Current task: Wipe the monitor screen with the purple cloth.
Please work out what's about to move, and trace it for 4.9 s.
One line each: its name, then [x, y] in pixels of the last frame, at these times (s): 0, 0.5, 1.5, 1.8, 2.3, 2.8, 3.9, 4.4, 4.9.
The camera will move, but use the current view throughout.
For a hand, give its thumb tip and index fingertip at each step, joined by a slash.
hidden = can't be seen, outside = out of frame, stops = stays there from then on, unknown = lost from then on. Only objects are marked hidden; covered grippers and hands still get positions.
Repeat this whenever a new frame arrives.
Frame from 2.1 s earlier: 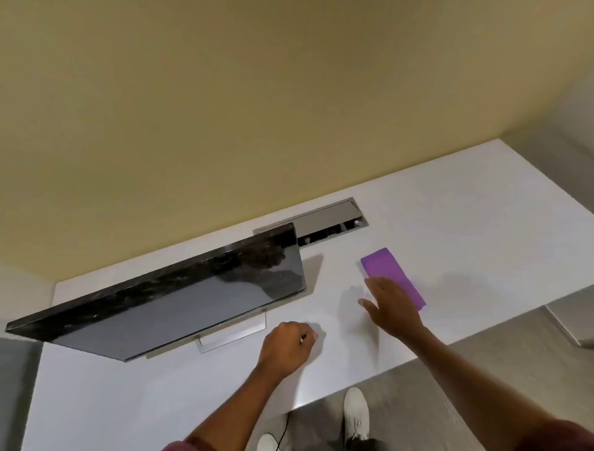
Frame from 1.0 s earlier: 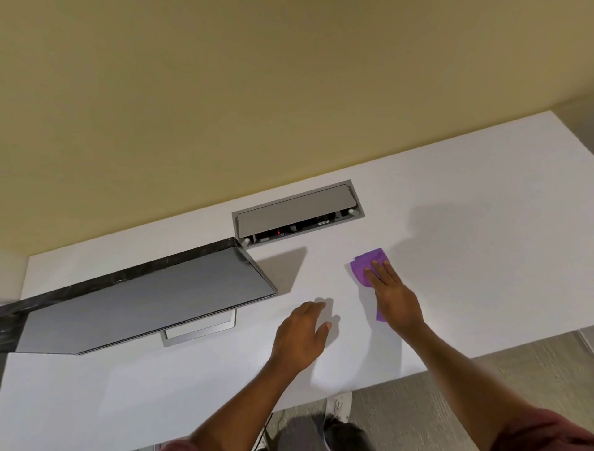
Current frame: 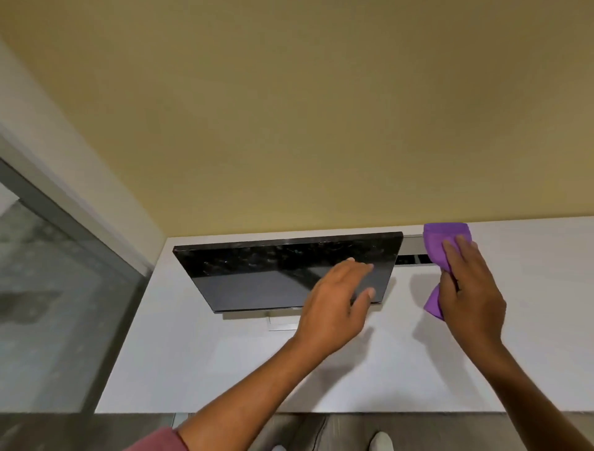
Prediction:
purple cloth: [446, 260] [312, 227] [243, 255] [207, 258] [228, 254] [211, 256] [298, 243] [362, 239] [392, 271]
left hand: [361, 286]/[360, 262] [206, 262]/[197, 235] [144, 293]/[162, 251] [137, 295]/[163, 250] [143, 293]/[160, 245] [138, 293]/[169, 243] [242, 279]/[256, 235] [272, 276]/[283, 231] [300, 282]/[313, 232]
right hand: [448, 274]/[447, 243] [323, 243]/[313, 213] [240, 276]/[230, 250] [206, 277]/[187, 249] [231, 270]/[212, 242] [204, 275]/[185, 244] [298, 270]/[283, 237] [364, 261]/[346, 231] [403, 259]/[391, 226]

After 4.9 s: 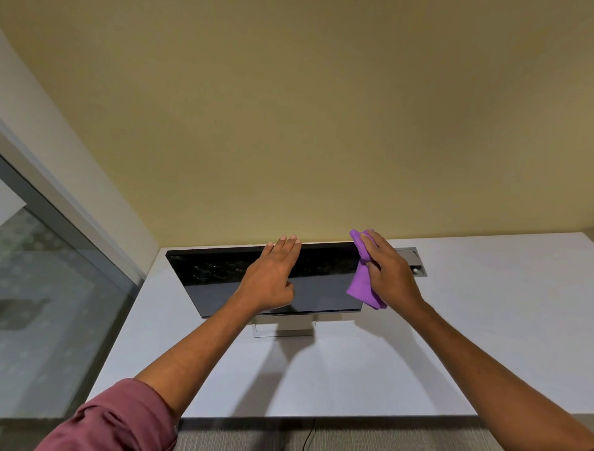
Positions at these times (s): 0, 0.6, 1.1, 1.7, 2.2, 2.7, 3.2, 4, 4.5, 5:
purple cloth: [366, 274] [360, 278] [352, 311] [346, 325] [354, 305] [361, 273] [363, 271] [381, 302] [395, 326] [373, 293]
left hand: [283, 283]/[295, 239] [294, 284]/[311, 238] [292, 284]/[312, 240] [287, 283]/[312, 239] [287, 284]/[313, 239] [290, 284]/[314, 240] [290, 283]/[315, 239] [287, 281]/[313, 239] [287, 279]/[312, 240] [274, 272]/[311, 240]
right hand: [377, 265]/[366, 235] [375, 271]/[376, 240] [362, 304]/[368, 286] [358, 318]/[359, 301] [369, 295]/[371, 273] [381, 273]/[375, 238] [390, 272]/[370, 240] [398, 301]/[395, 291] [421, 322]/[389, 309] [396, 286]/[378, 276]

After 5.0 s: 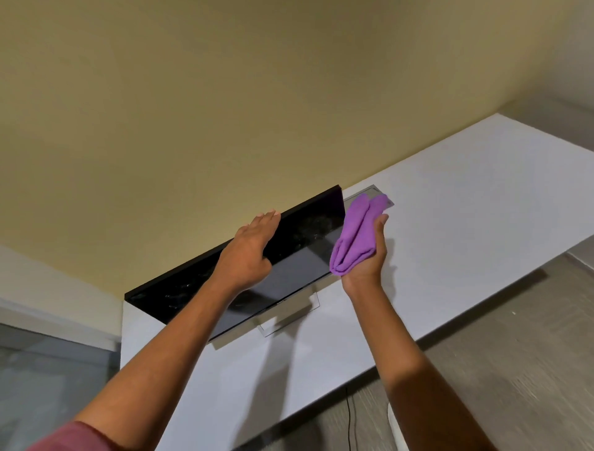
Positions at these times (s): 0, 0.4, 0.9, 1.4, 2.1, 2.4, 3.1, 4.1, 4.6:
purple cloth: [357, 234] [315, 219] [326, 244] [326, 231] [324, 215] [316, 239] [317, 241] [296, 226] [287, 271]
left hand: [253, 260]/[276, 211] [243, 260]/[275, 216] [247, 262]/[275, 214] [250, 264]/[276, 214] [251, 262]/[276, 213] [252, 260]/[275, 213] [178, 312]/[184, 257] [169, 317]/[178, 262] [172, 318]/[179, 265]
right hand: [376, 216]/[354, 217] [314, 212]/[345, 208] [329, 239]/[353, 240] [325, 228]/[351, 222] [333, 231]/[317, 212] [339, 238]/[308, 245] [336, 230]/[307, 238] [315, 224]/[286, 234] [303, 275]/[274, 283]

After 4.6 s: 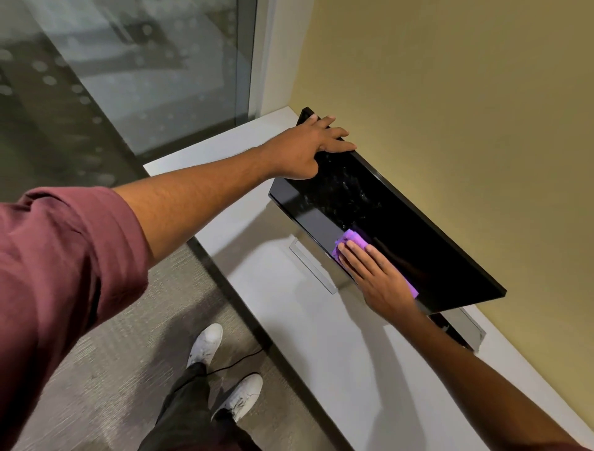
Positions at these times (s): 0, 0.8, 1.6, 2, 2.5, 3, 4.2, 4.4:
purple cloth: [364, 258] [404, 309] [342, 258] [347, 264] [388, 300] [348, 257] [395, 266] [426, 270]
right hand: [364, 276]/[349, 247] [406, 327]/[386, 301] [331, 272]/[317, 249] [338, 278]/[325, 256] [373, 311]/[359, 287] [342, 271]/[326, 249] [412, 285]/[383, 257] [447, 292]/[420, 259]

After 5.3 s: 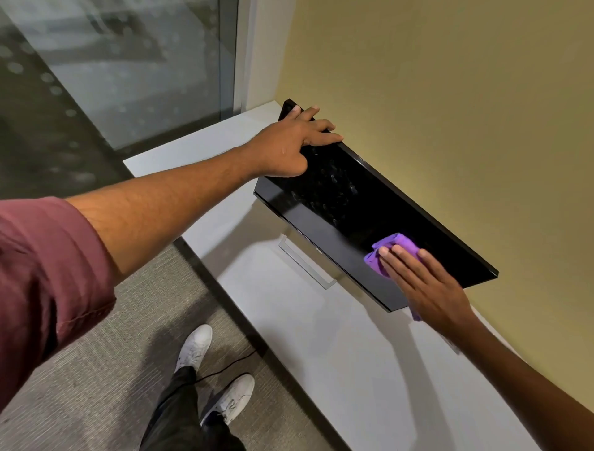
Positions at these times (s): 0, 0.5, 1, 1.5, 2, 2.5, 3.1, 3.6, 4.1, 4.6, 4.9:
purple cloth: [399, 260] [346, 215] [374, 264] [351, 202] [339, 256] [382, 290] [335, 227] [357, 188] [323, 206] [361, 199] [331, 170]
left hand: [285, 158]/[337, 139] [290, 160]/[337, 139] [286, 158]/[337, 139] [291, 158]/[337, 139] [284, 158]/[333, 140] [284, 156]/[335, 140] [284, 151]/[336, 137] [285, 149]/[335, 137] [283, 146]/[338, 134] [254, 129]/[304, 102] [251, 126]/[303, 105]
right hand: [419, 279]/[395, 246] [348, 236]/[336, 202] [387, 278]/[365, 250] [354, 223]/[345, 188] [343, 271]/[330, 246] [390, 301]/[370, 279] [341, 248]/[325, 217] [358, 201]/[348, 174] [328, 231]/[313, 196] [367, 215]/[354, 183] [335, 188]/[325, 154]

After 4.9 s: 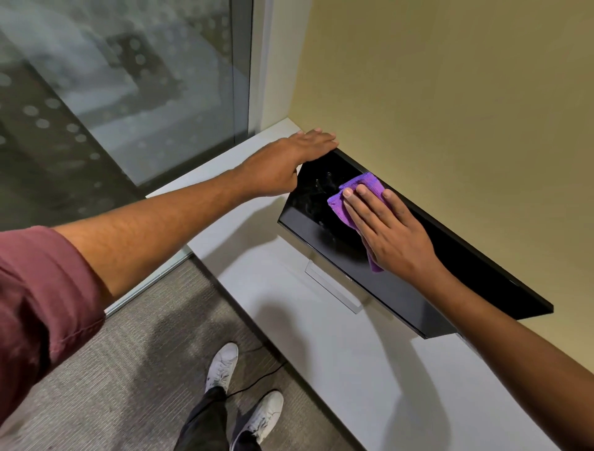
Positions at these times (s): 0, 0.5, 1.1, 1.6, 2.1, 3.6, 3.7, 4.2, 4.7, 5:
purple cloth: [363, 207] [327, 237] [340, 186] [332, 204] [323, 177] [292, 207] [289, 212] [288, 232] [283, 230] [278, 219]
left hand: [278, 168]/[330, 142] [272, 169]/[329, 141] [278, 165]/[328, 141] [264, 157]/[320, 131] [261, 150]/[317, 131] [253, 154]/[315, 137] [252, 156]/[314, 138] stops
right hand: [367, 224]/[356, 193] [342, 257]/[319, 230] [343, 201]/[331, 169] [343, 220]/[326, 188] [328, 190]/[313, 155] [300, 229]/[281, 196] [295, 233]/[276, 204] [302, 259]/[287, 236] [303, 259]/[290, 234] [292, 248]/[275, 227]

